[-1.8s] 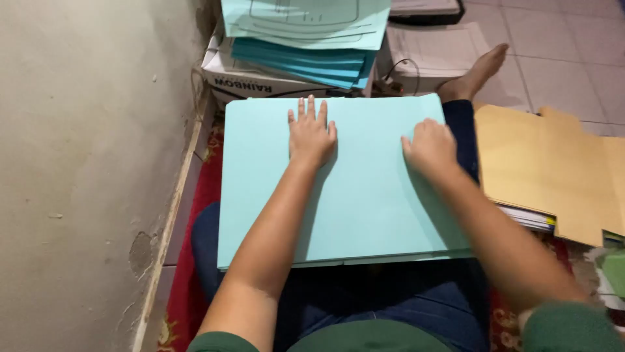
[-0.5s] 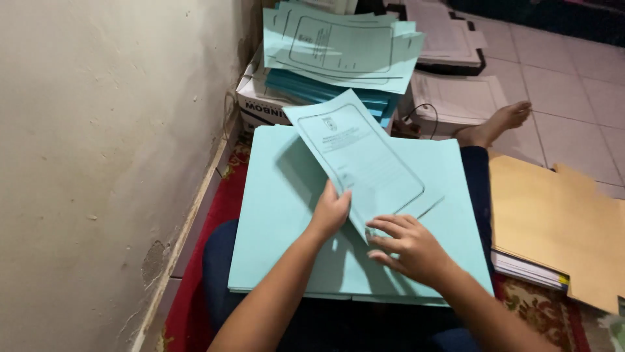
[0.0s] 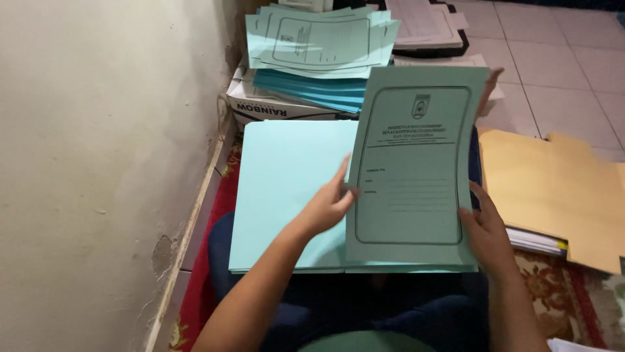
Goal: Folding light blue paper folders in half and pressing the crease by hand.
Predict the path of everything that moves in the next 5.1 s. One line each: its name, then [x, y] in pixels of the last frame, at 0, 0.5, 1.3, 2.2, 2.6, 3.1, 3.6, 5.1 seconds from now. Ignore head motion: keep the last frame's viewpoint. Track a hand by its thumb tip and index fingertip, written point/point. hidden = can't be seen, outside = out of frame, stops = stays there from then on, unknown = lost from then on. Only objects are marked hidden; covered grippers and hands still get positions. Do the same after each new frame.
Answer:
light blue printed paper folder: [415, 164] [399, 193] [398, 194] [396, 194] [394, 192] [385, 186] [346, 191] [350, 192]
left hand: [357, 194]/[350, 153] [341, 183]/[342, 164] [346, 189]/[344, 167] [347, 189]/[344, 168] [345, 189]/[344, 169] [335, 183]/[340, 169] [281, 181]/[262, 143] [342, 172]/[346, 154]
right hand: [464, 208]/[470, 183] [449, 217]/[453, 190] [444, 216]/[447, 191] [437, 204]/[442, 188] [474, 194]/[436, 185] [365, 203]/[347, 190] [348, 219]/[337, 202] [423, 227]/[442, 205]

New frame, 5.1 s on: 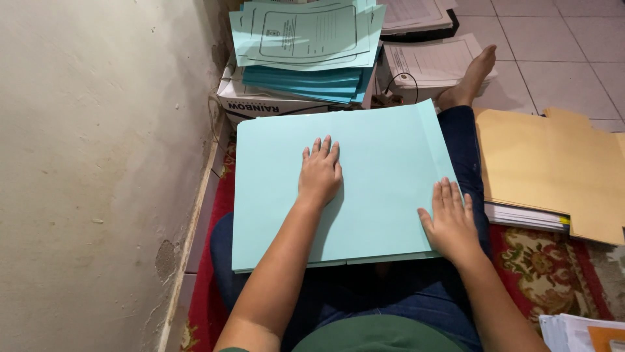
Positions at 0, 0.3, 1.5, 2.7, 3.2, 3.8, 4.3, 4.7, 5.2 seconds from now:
left hand: [335, 162]/[338, 145] [338, 162]/[338, 144] [339, 164]/[339, 145] [328, 165]/[326, 141] [319, 160]/[316, 139] [339, 166]/[338, 149] [342, 166]/[335, 146] [343, 147]/[334, 129] [319, 141]/[311, 127]
right hand: [420, 211]/[438, 188] [410, 191]/[425, 167] [394, 137]/[406, 118] [336, 217]/[338, 185] [317, 139]/[326, 118] [402, 154]/[423, 137] [403, 167]/[420, 146] [344, 214]/[345, 180] [328, 167]/[330, 142]

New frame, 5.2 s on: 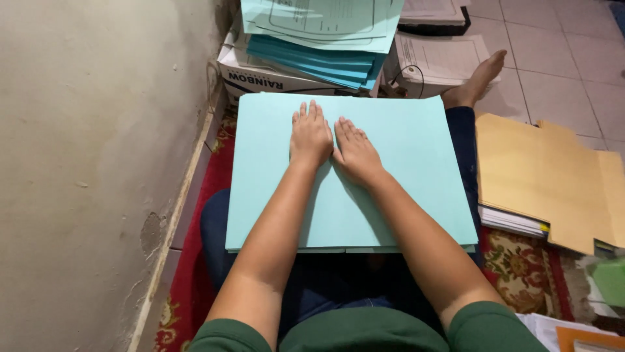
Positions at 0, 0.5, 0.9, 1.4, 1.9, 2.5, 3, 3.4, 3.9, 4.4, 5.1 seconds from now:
light blue printed paper folder: [346, 170] [343, 168] [345, 168] [345, 164] [335, 185] stops
light blue printed paper folder: [320, 16] [320, 16] [318, 9] [325, 10] [361, 147] [413, 164] [402, 168] [398, 168] [398, 169] [396, 169] [386, 162]
left hand: [326, 122]/[319, 107] [338, 129]/[334, 113] [335, 129]/[331, 109] [336, 127]/[331, 106] [340, 156]/[330, 148] [342, 156]/[344, 134] [344, 156]/[344, 136] [343, 157]/[345, 137] [344, 159]/[345, 139] [343, 160]/[344, 141] [338, 159]/[343, 140]
right hand: [332, 150]/[336, 125] [345, 135]/[344, 119] [359, 46]/[364, 12] [375, 22]/[377, 31] [407, 191]/[395, 176] [457, 192]/[463, 168] [447, 195]/[452, 168] [445, 196]/[450, 170] [444, 196]/[450, 168] [432, 199]/[443, 171] [369, 176]/[362, 161]

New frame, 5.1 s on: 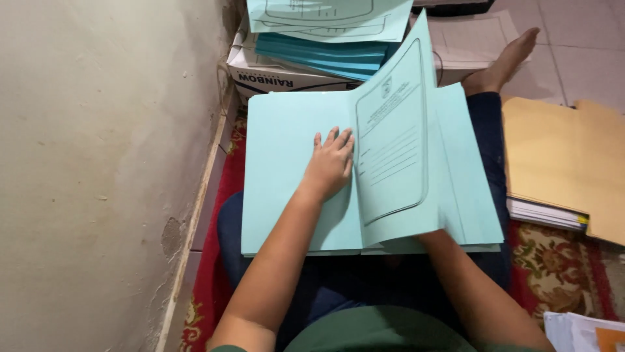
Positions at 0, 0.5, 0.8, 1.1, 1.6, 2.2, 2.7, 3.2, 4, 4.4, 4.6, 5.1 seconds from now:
light blue printed paper folder: [398, 161] [356, 168] [365, 172] [357, 174] stops
left hand: [349, 159]/[354, 138] [314, 170]/[310, 117] [374, 152]/[379, 123] [365, 150]/[365, 133] [368, 151]/[364, 133] [368, 155]/[366, 133] [375, 160]/[367, 133] [373, 160]/[368, 133] [374, 158]/[366, 133] [370, 154]/[360, 130] [369, 154]/[359, 129] [351, 121]/[348, 104]
right hand: [380, 177]/[374, 160] [355, 211]/[351, 181] [355, 210]/[355, 192] [362, 206]/[357, 188] [445, 209]/[456, 189] [423, 162]/[431, 138] [420, 132]/[432, 112] [428, 144]/[442, 123] [414, 113]/[431, 95] [429, 170]/[447, 147] [433, 199]/[453, 174] [433, 210]/[451, 181]

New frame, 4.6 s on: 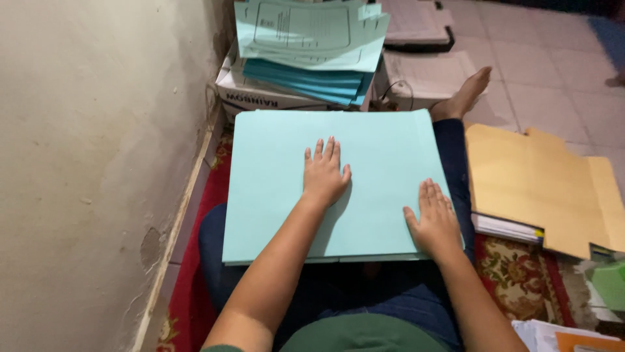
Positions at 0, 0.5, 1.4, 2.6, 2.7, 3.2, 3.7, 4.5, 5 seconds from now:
left hand: [347, 167]/[337, 145] [331, 137]/[328, 122] [310, 163]/[316, 143] [326, 161]/[317, 144] [325, 161]/[316, 143] [328, 163]/[316, 144] [326, 161]/[316, 145] [315, 161]/[312, 145] [309, 167]/[312, 146]
right hand: [405, 209]/[423, 187] [406, 219]/[421, 193] [327, 195]/[327, 169] [394, 136]/[409, 118] [394, 137]/[408, 119] [407, 197]/[420, 173] [392, 138]/[406, 121] [321, 174]/[325, 148] [318, 172]/[323, 146]

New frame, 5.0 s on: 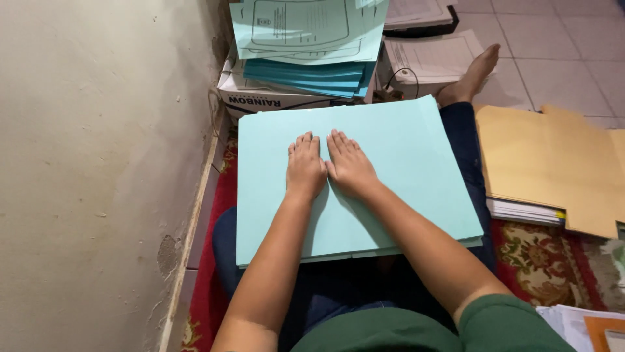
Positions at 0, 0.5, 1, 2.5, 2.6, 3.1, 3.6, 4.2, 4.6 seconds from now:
left hand: [316, 160]/[317, 139] [313, 160]/[317, 140] [314, 160]/[317, 140] [324, 160]/[325, 138] [322, 161]/[323, 139] [316, 159]/[316, 136] [312, 158]/[315, 135] [317, 157]/[318, 141] [370, 207]/[368, 183]
right hand: [326, 164]/[328, 139] [321, 135]/[326, 114] [403, 136]/[420, 119] [347, 212]/[346, 179] [338, 203]/[337, 172] [330, 182]/[329, 156] [326, 176]/[329, 151] [399, 154]/[418, 136] [405, 157]/[422, 139]

